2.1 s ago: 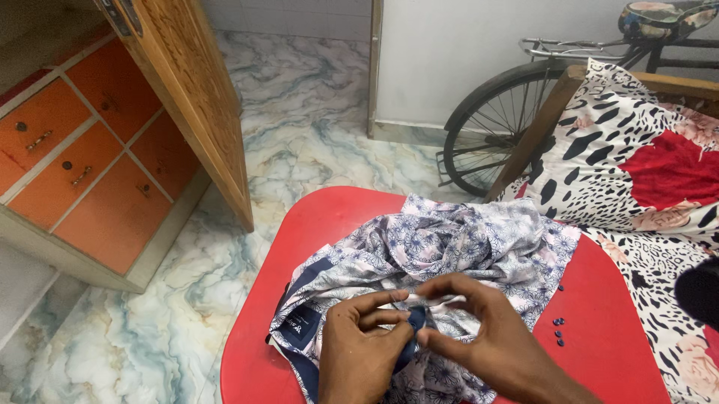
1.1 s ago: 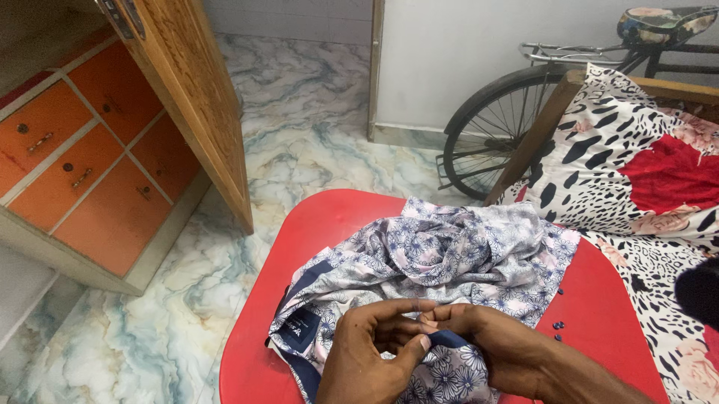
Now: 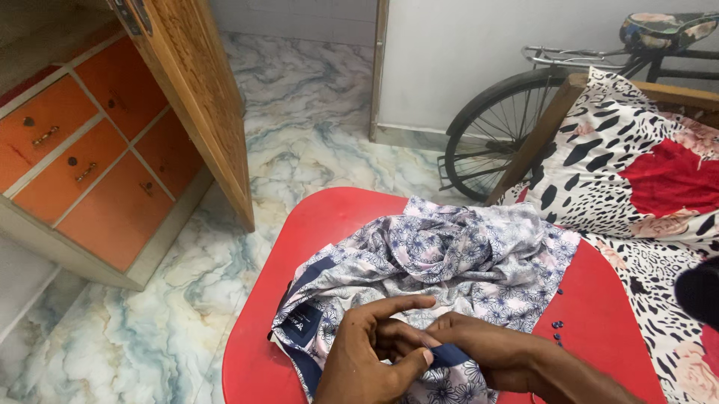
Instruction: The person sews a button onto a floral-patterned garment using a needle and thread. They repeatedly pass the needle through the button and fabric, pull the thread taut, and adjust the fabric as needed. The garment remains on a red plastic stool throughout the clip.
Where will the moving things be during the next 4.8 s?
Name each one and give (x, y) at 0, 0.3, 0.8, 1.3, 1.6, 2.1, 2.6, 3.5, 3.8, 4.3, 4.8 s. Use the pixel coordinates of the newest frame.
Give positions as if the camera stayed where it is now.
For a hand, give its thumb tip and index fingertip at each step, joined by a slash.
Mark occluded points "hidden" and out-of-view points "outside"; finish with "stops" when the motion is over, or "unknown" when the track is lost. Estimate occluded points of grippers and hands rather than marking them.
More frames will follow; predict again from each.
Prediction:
floral shirt with navy trim: (425, 285) (416, 287) (412, 280) (418, 269) (426, 286) (434, 285) (431, 286) (413, 287) (402, 289) (430, 286) (433, 292)
small navy button: hidden hidden hidden hidden (440, 329) (454, 335) hidden hidden hidden hidden hidden
left hand: (426, 359)/(432, 307) (434, 365)/(441, 307) (436, 353)/(446, 303) (428, 345)/(441, 284) (422, 332)/(433, 266) (438, 341)/(452, 270) (430, 319)/(414, 288) (423, 336)/(419, 329) (423, 344)/(417, 337) (430, 337)/(423, 317) (434, 351)/(436, 326)
right hand: (421, 334)/(404, 350) (438, 279)/(428, 286) (432, 293)/(422, 297) (433, 291)/(421, 306) (473, 274)/(452, 290) (450, 354)/(446, 293) (448, 337)/(452, 335) (415, 310)/(407, 302) (410, 314)/(409, 310) (437, 316)/(417, 311) (452, 318)/(436, 322)

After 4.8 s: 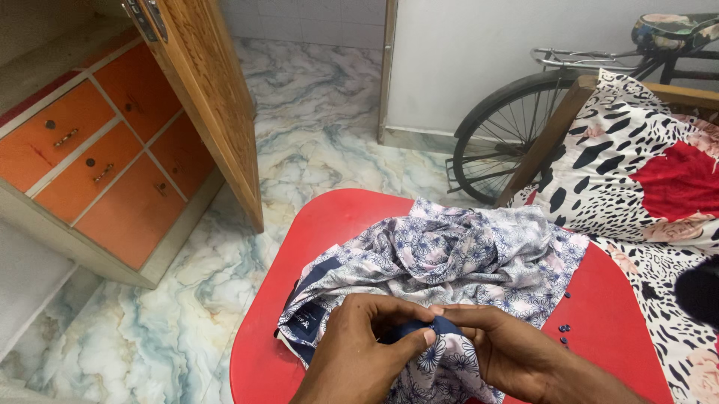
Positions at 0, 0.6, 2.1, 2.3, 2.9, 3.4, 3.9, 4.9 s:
left hand: (428, 341)/(431, 318) (432, 339)/(424, 317) (434, 342)/(422, 324) (431, 343)/(423, 322) (439, 337)/(434, 318) (437, 336)/(438, 310) (441, 332)/(439, 305) (444, 330)/(443, 308)
right hand: (448, 313)/(433, 317) (452, 322)/(430, 324) (453, 327)/(433, 329) (451, 326)/(429, 325) (458, 317)/(436, 318) (458, 315)/(435, 317) (455, 313)/(437, 318) (463, 315)/(436, 305)

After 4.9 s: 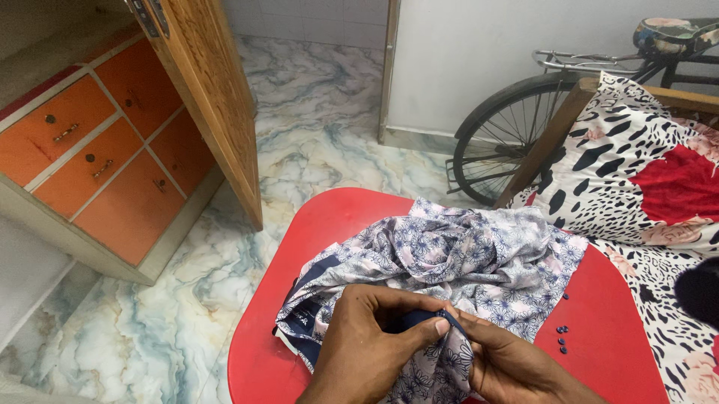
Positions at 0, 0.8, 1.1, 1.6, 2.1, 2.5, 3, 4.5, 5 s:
left hand: (446, 328)/(444, 306) (440, 322)/(440, 303) (442, 322)/(436, 305) (440, 328)/(439, 306) (443, 328)/(447, 306) (439, 323)/(438, 304) (430, 326)/(430, 311) (440, 331)/(440, 311) (439, 332)/(440, 312)
right hand: (464, 313)/(437, 304) (463, 315)/(444, 311) (465, 318)/(447, 313) (463, 318)/(449, 312) (471, 320)/(450, 316) (468, 316)/(448, 310) (463, 319)/(441, 313) (456, 340)/(440, 337) (461, 343)/(444, 336)

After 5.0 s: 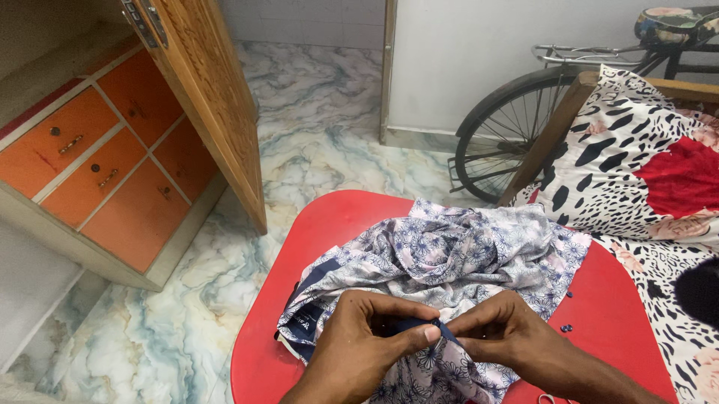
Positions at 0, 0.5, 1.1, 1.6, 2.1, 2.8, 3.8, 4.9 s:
sewing needle with thread: hidden hidden hidden hidden (428, 304) (486, 220) (462, 237) (429, 303)
left hand: (438, 338)/(439, 317) (438, 337)/(441, 317) (440, 340)/(443, 323) (445, 336)/(444, 315) (435, 313)/(424, 304) (408, 340)/(393, 331) (407, 364)/(389, 356) (418, 366)/(408, 356)
right hand: (462, 346)/(445, 340) (462, 346)/(444, 339) (452, 340)/(436, 336) (445, 328)/(437, 327) (431, 311)/(430, 308) (494, 224)/(481, 230) (472, 239)/(462, 244) (429, 306)/(434, 306)

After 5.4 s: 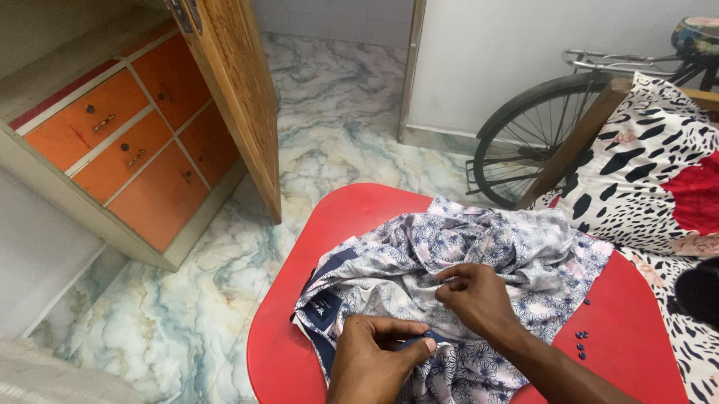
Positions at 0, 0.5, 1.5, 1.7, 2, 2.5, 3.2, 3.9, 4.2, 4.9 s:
floral shirt with navy trim: (434, 292) (448, 283) (449, 286) (449, 286) (448, 287) (450, 292) (449, 289) (447, 288) (446, 291) (459, 289)
sewing needle with thread: (438, 283) (439, 311) (435, 314) (433, 318) (429, 324) hidden hidden hidden hidden (467, 304)
left hand: (432, 345)/(422, 336) (435, 322)/(423, 318) (435, 324)/(424, 321) (437, 323)/(426, 319) (437, 324)/(423, 313) (421, 330)/(423, 312) (425, 330)/(430, 313) (425, 328)/(431, 314) (425, 331)/(429, 314) (457, 340)/(464, 317)
right hand: (441, 294)/(442, 283) (449, 305)/(446, 301) (442, 314)/(441, 309) (439, 321)/(437, 316) (434, 333)/(431, 323) (430, 344)/(426, 333) (438, 357)/(442, 323) (432, 345)/(443, 326) (446, 313)/(438, 337) (476, 303)/(464, 309)

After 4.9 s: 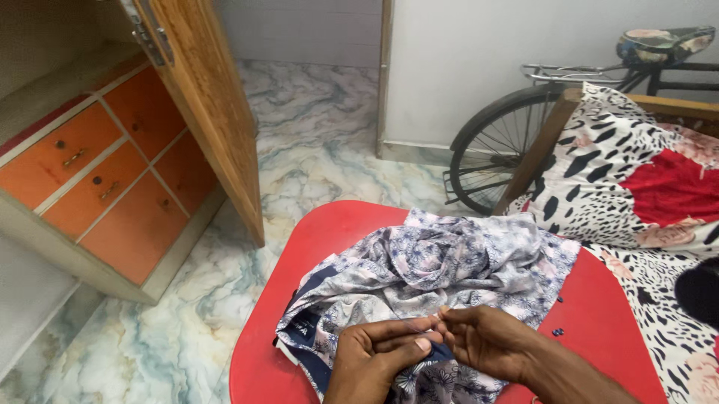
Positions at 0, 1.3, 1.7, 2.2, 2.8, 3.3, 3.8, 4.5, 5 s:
floral shirt with navy trim: (424, 296) (457, 300) (434, 297) (403, 291) (391, 279) (387, 259) (393, 278) (396, 292) (394, 292)
small navy button: hidden hidden hidden hidden (417, 299) (418, 281) (418, 261) (420, 265) (418, 275)
sewing needle with thread: (439, 311) (464, 288) (449, 294) hidden hidden hidden hidden hidden hidden
left hand: (424, 346)/(430, 324) (464, 344)/(465, 318) (466, 345)/(467, 318) (411, 308)/(415, 287) (411, 294)/(401, 291) (407, 289)/(402, 286) (410, 260)/(411, 256) (407, 261)/(414, 262) (406, 269)/(417, 269)
right hand: (447, 309)/(437, 317) (472, 286)/(462, 291) (452, 297)/(449, 299) (456, 290)/(439, 307) (431, 294)/(430, 301) (444, 288)/(433, 307) (452, 295)/(460, 297) (429, 288)/(418, 272) (434, 305)/(423, 288)

